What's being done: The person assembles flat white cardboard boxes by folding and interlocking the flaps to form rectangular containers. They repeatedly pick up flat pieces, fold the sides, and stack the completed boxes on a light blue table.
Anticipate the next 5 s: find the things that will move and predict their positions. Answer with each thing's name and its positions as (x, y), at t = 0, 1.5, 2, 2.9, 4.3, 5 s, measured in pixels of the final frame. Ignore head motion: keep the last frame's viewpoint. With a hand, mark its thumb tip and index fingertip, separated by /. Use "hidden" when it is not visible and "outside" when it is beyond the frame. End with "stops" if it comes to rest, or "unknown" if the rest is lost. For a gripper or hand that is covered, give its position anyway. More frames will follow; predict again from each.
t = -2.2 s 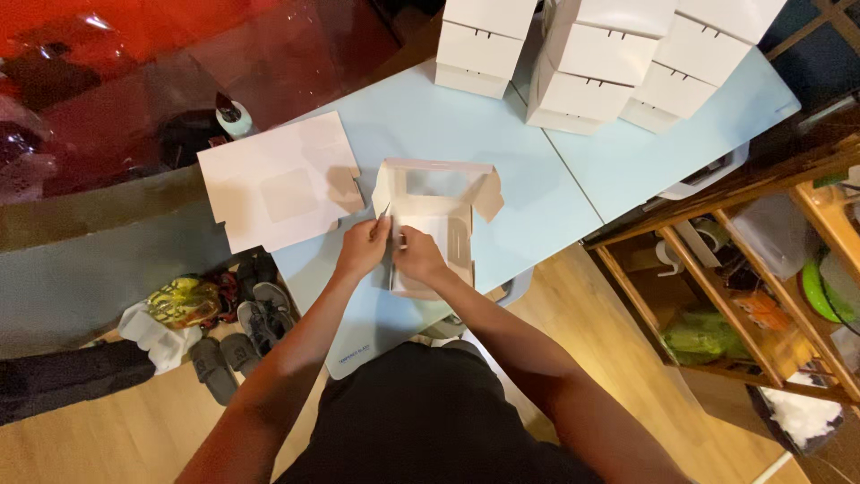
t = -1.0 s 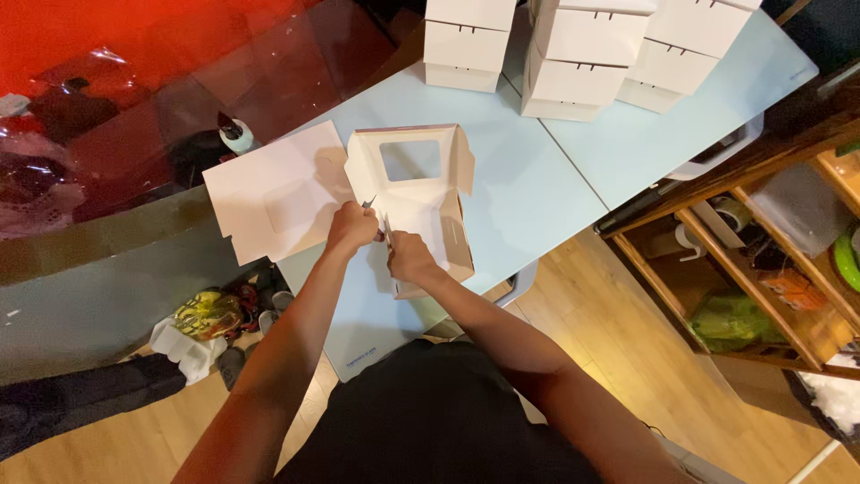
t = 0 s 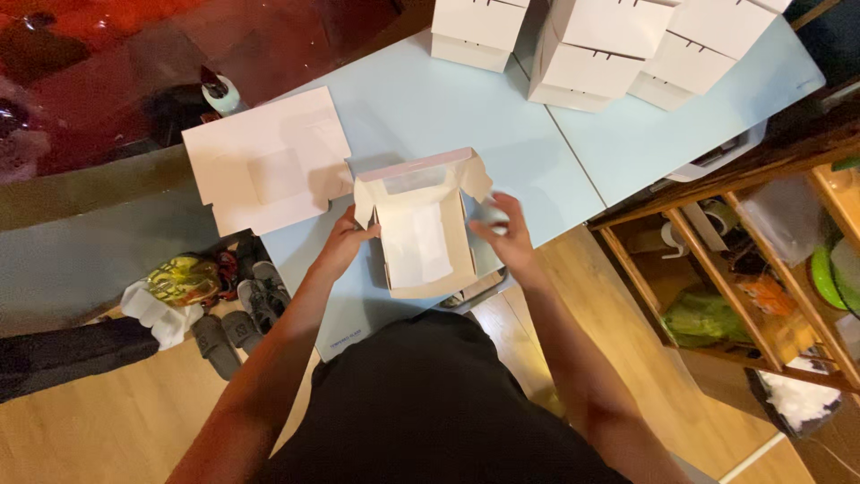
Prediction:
white cardboard box with window lid: (422, 222) (668, 126) (675, 87) (671, 103) stops
white cardboard box with window lid: (269, 161) (269, 161) (278, 152) (280, 161) (426, 247) (427, 248)
left hand: (380, 227)/(380, 201) (561, 165)/(556, 136) (287, 190)/(236, 179) (309, 219)/(289, 200) (415, 146)/(434, 142) (397, 203)/(364, 178)
right hand: (471, 222)/(489, 200) (683, 166)/(694, 149) (649, 140)/(670, 134) (353, 165)/(354, 165) (456, 154)/(451, 143) (476, 212)/(502, 206)

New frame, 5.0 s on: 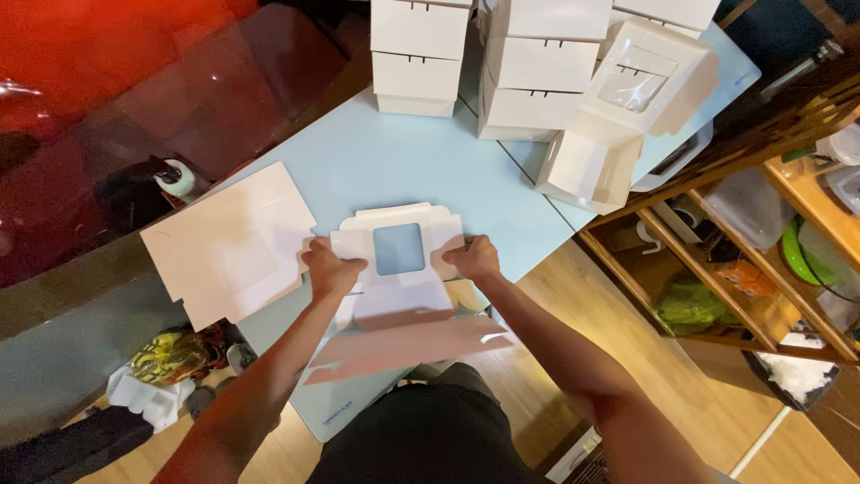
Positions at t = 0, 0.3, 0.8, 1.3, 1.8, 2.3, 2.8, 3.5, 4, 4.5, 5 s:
white cardboard box with window lid: (402, 298) (404, 303) (410, 323) (411, 325) (403, 301) (403, 297) (397, 293) (396, 311) (388, 288) (384, 283) (394, 285)
left hand: (363, 260)/(326, 242) (366, 245)/(348, 226) (407, 271)/(384, 232) (366, 319)/(341, 293) (356, 266)/(338, 241) (369, 255)/(339, 214) (383, 196)/(396, 174) (361, 217)/(373, 188) (344, 303)/(342, 285) (356, 263)/(327, 237) (352, 258)/(343, 233)
right hand: (445, 254)/(470, 242) (450, 246)/(459, 243) (408, 267)/(431, 223) (459, 264)/(465, 272) (453, 233)/(452, 227) (444, 259)/(472, 229) (392, 313)/(396, 268) (395, 365)/(394, 314) (422, 369)/(400, 349) (421, 296)/(444, 270) (441, 254)/(444, 240)

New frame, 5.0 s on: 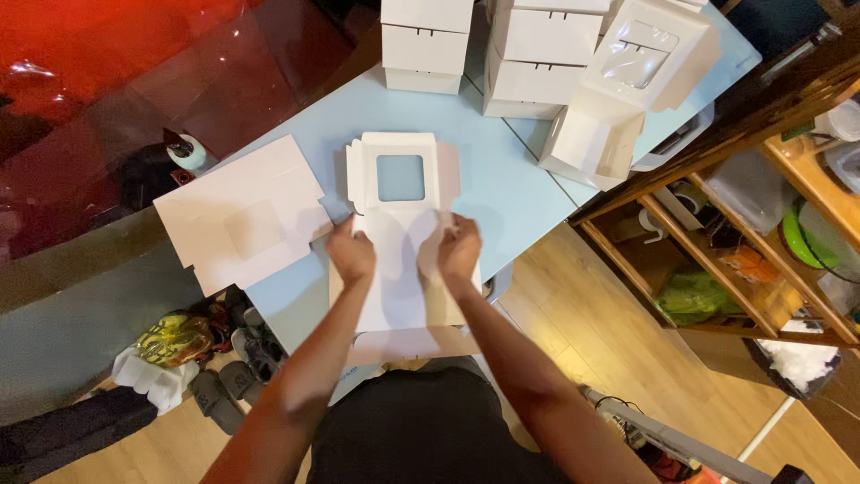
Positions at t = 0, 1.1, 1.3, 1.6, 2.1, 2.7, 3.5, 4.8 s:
white cardboard box with window lid: (403, 245) (410, 226) (411, 211) (410, 209) (410, 212) (405, 203) (396, 197) (411, 180)
left hand: (361, 228)/(352, 204) (365, 285)/(363, 258) (387, 281)/(377, 241) (417, 288)/(389, 246) (360, 321)/(357, 324) (367, 315)/(355, 291) (435, 244)/(428, 252) (449, 243)/(444, 251)
right hand: (447, 225)/(451, 212) (462, 291)/(470, 274) (452, 286)/(455, 257) (422, 289)/(431, 256) (468, 309)/(471, 316) (444, 317)/(450, 298) (447, 299)/(447, 285) (454, 244)/(460, 243)

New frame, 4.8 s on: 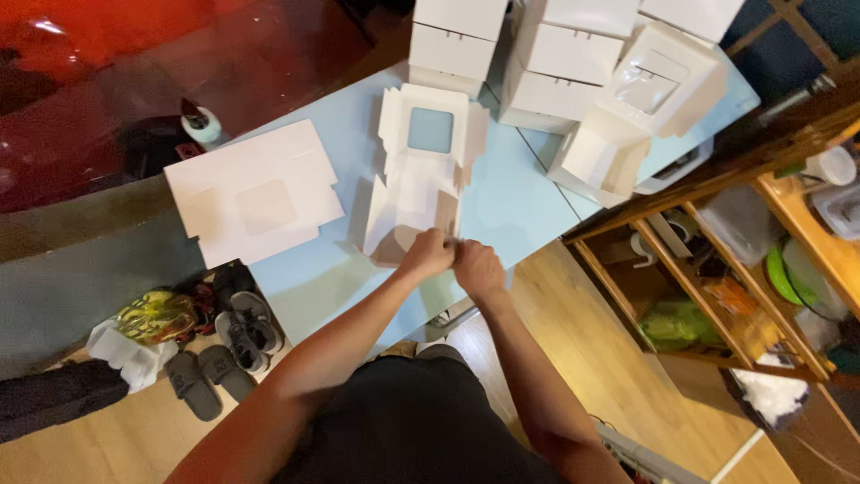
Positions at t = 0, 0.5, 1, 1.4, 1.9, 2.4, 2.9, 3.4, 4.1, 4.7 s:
white cardboard box with window lid: (422, 179) (422, 178) (417, 181) (412, 181) (411, 182) (409, 189) (413, 193) (414, 207) (410, 194) (406, 213)
left hand: (452, 244)/(447, 251) (371, 261)/(365, 246) (378, 263)/(378, 244) (376, 250)/(379, 248) (450, 218)/(435, 212) (446, 216)/(441, 223) (446, 217)/(446, 219) (397, 223)/(396, 227) (366, 178)/(358, 190) (374, 207)/(371, 216)
right hand: (457, 245)/(463, 245) (365, 231)/(382, 244) (389, 244)/(383, 243) (378, 246)/(378, 254) (448, 156)/(464, 160) (457, 192)/(457, 198) (454, 197)/(458, 208) (452, 228)/(472, 221) (375, 219)/(371, 222) (363, 232)/(363, 217)

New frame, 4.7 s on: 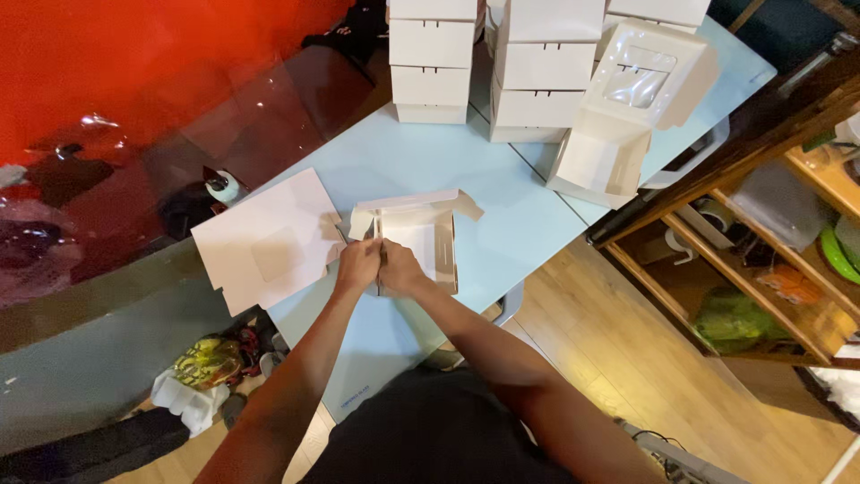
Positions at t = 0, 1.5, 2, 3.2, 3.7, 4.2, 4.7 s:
white cardboard box with window lid: (414, 239) (570, 207) (650, 127) (640, 114) (641, 123) stops
white cardboard box with window lid: (267, 241) (267, 241) (267, 241) (267, 241) (279, 232) (298, 246) (398, 281)
left hand: (382, 238)/(382, 247) (531, 214)/(517, 185) (609, 142)/(589, 114) (616, 181)/(602, 148) (335, 269)/(290, 233) (307, 244)/(303, 237) (413, 179)/(412, 166)
right hand: (374, 263)/(373, 248) (613, 213)/(608, 231) (677, 131)/(670, 143) (649, 194)/(664, 182) (455, 249)/(459, 236) (371, 275)/(373, 256) (453, 194)/(460, 177)

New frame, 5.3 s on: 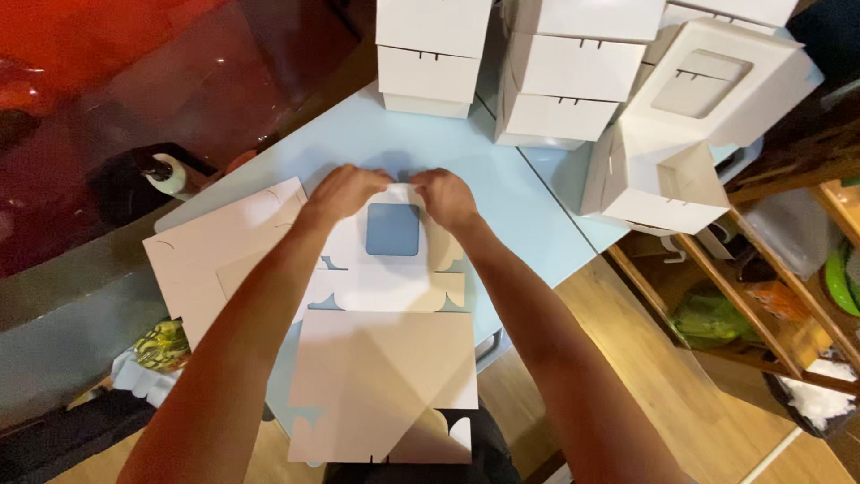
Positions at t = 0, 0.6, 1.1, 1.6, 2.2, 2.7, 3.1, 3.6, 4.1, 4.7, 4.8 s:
white cardboard box with window lid: (388, 312) (386, 308) (384, 310) (390, 281) (399, 302) (402, 299) (398, 288) (394, 294) (404, 292) (391, 288) (392, 286)
left hand: (382, 188)/(392, 185) (339, 218)/(304, 205) (348, 211)/(341, 200) (340, 178)/(308, 143) (371, 290)/(396, 262) (377, 224)/(383, 215) (381, 179)/(383, 169) (379, 229)/(395, 214) (391, 333)/(421, 323) (327, 178)/(299, 147) (319, 197)/(273, 179)
right hand: (417, 190)/(411, 178) (437, 229)/(469, 214) (438, 218)/(465, 206) (385, 357)/(385, 278) (393, 361)/(382, 268) (435, 421)/(404, 339) (419, 366)/(417, 354) (409, 377)/(400, 358) (404, 339)/(384, 331) (414, 205)/(423, 187) (414, 202)/(424, 194)

